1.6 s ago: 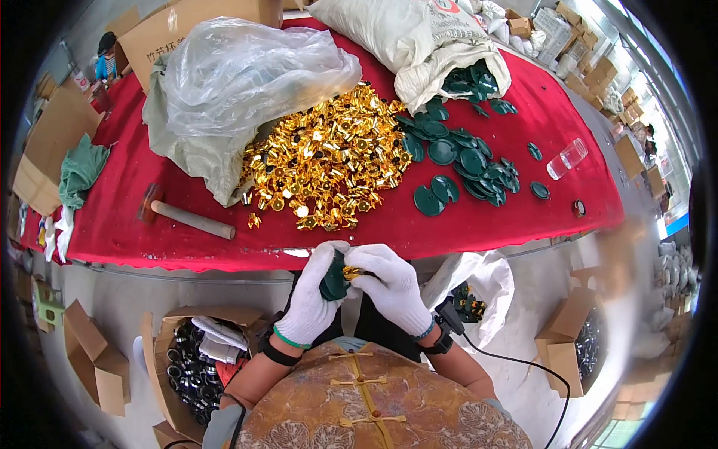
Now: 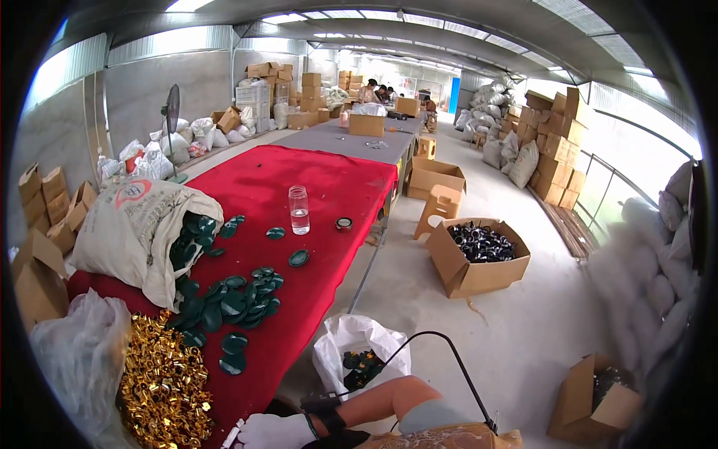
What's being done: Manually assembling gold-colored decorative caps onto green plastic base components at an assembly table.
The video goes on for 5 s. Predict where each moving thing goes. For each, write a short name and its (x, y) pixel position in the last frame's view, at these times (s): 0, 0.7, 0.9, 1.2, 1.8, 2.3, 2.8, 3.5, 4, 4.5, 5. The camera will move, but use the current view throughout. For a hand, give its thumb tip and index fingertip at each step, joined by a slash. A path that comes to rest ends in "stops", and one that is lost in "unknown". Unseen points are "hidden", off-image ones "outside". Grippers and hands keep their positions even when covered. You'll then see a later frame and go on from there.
left hand: (239, 447)/(248, 437) (267, 448)/(251, 442) (248, 446)/(237, 439) (242, 446)/(267, 445) (261, 446)/(248, 439) (242, 446)/(263, 446) (248, 442)/(239, 435) (247, 441)/(238, 436) outside/(244, 444) outside outside
right hand: outside outside (242, 442)/(251, 447) (240, 444)/(246, 444) (240, 437)/outside outside (237, 438)/outside (242, 440)/outside outside outside outside

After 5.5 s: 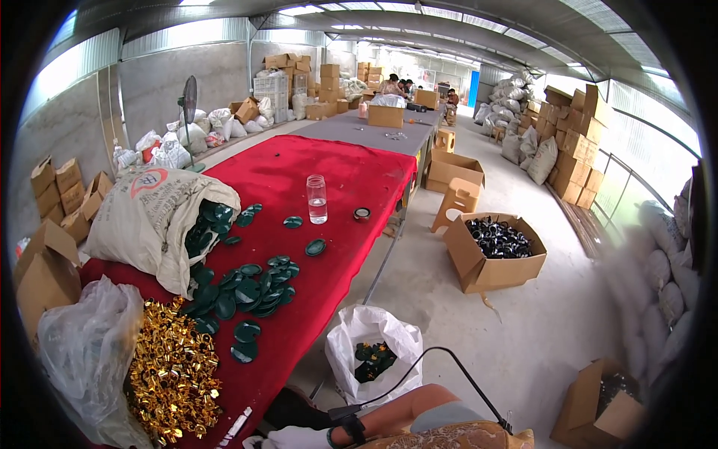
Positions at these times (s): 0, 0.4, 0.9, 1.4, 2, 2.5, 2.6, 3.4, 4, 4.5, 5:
left hand: (268, 442)/(260, 438) (255, 447)/(270, 446) (247, 445)/(263, 441) (257, 447)/(264, 445) (246, 448)/outside outside (271, 447)/(262, 444) outside/(264, 445) outside outside outside
right hand: (272, 446)/outside outside outside outside outside outside outside outside outside outside outside

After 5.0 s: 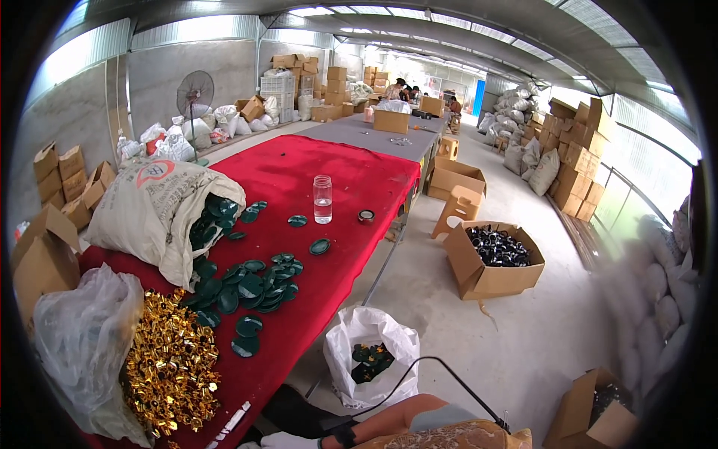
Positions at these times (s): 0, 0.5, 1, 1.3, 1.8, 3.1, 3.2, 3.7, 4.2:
left hand: (253, 448)/(262, 445) (248, 448)/(264, 448) (267, 448)/(257, 442) (250, 446)/(261, 445) (271, 448)/(260, 441) (248, 445)/(261, 443) (252, 445)/(259, 442) (249, 447)/(257, 445) (258, 447)/(255, 442)

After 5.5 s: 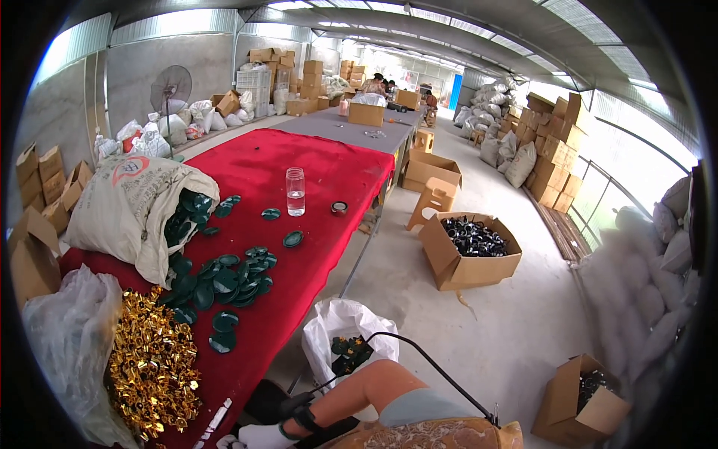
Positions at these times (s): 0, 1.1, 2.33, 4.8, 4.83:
green plastic disc base: hidden outside (270, 441) outside outside
gold decorative cap: hidden (245, 441) hidden outside outside
left hand: (238, 446)/(238, 439) (224, 442)/(224, 432) (254, 421)/(269, 432) (252, 448)/(269, 445) (250, 448)/(269, 446)
right hand: outside (258, 448)/(237, 432) (282, 433)/(266, 432) outside/(268, 448) outside

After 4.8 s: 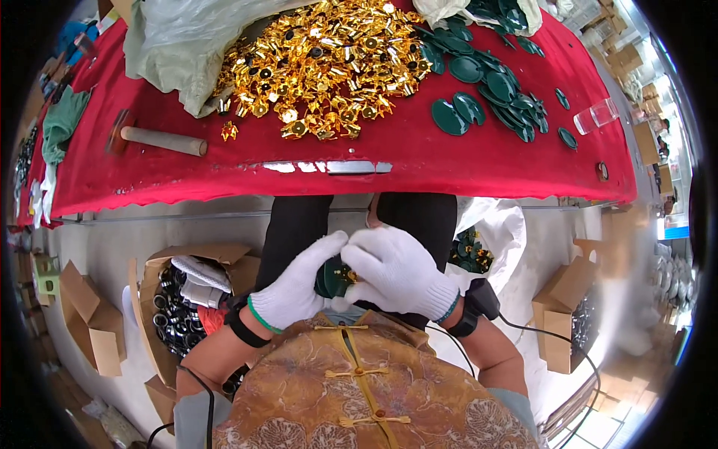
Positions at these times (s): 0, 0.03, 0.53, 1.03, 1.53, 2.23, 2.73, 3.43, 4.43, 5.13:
green plastic disc base: (332, 278) (331, 277) (344, 291) (337, 264) (342, 286) (345, 296) (349, 270) hidden hidden hidden
gold decorative cap: (350, 275) (348, 274) (358, 275) hidden hidden hidden (358, 261) hidden hidden hidden
green plastic disc base: (468, 108) (468, 108) (468, 108) (468, 108) (468, 108) (468, 108) (468, 108) (468, 108) (451, 129) (355, 218)
left hand: (335, 230)/(354, 247) (335, 229)/(354, 248) (349, 254)/(352, 255) (352, 261)/(352, 257) (351, 247)/(364, 262) (359, 296)/(364, 280) (353, 235)/(361, 238) (325, 209)/(351, 224) (320, 204)/(351, 214) (331, 194)/(371, 193)
right hand: (356, 285)/(358, 254) (355, 295)/(354, 263) (357, 286)/(353, 262) (355, 280)/(351, 272) (367, 286)/(358, 267) (350, 279)/(346, 282) (353, 270)/(357, 259) (442, 136)/(468, 104) (459, 134)/(458, 121) (372, 225)/(370, 211)

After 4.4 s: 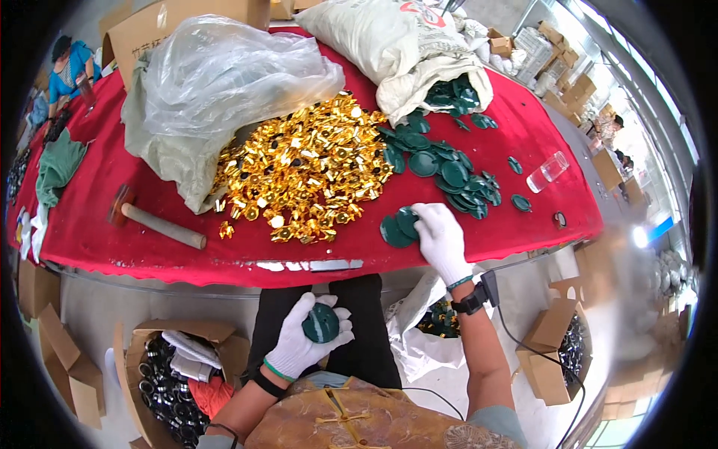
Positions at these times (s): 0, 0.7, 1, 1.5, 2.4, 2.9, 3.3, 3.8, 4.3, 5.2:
green plastic disc base: (411, 221) (335, 305) (325, 326) (308, 320) (313, 326) (316, 328) (317, 331) (318, 335) (323, 346) (297, 351)
gold decorative cap: hidden hidden hidden hidden (327, 314) (336, 319) (338, 319) (337, 322) (329, 335) hidden
left hand: (304, 293)/(331, 301) (314, 285)/(347, 283) (322, 306)/(337, 297) (308, 305)/(318, 295) (308, 301)/(325, 297) (315, 302)/(327, 302) (317, 299)/(327, 304) (317, 301)/(327, 305) (332, 333)/(334, 318) (306, 314)/(319, 330)
right hand: (418, 224)/(416, 213) (350, 310)/(347, 299) (341, 325)/(333, 318) (332, 245)/(332, 230) (338, 318)/(332, 310) (340, 324)/(334, 316) (341, 323)/(336, 316) (341, 326)/(336, 321) (330, 341)/(333, 332) (313, 349)/(308, 334)

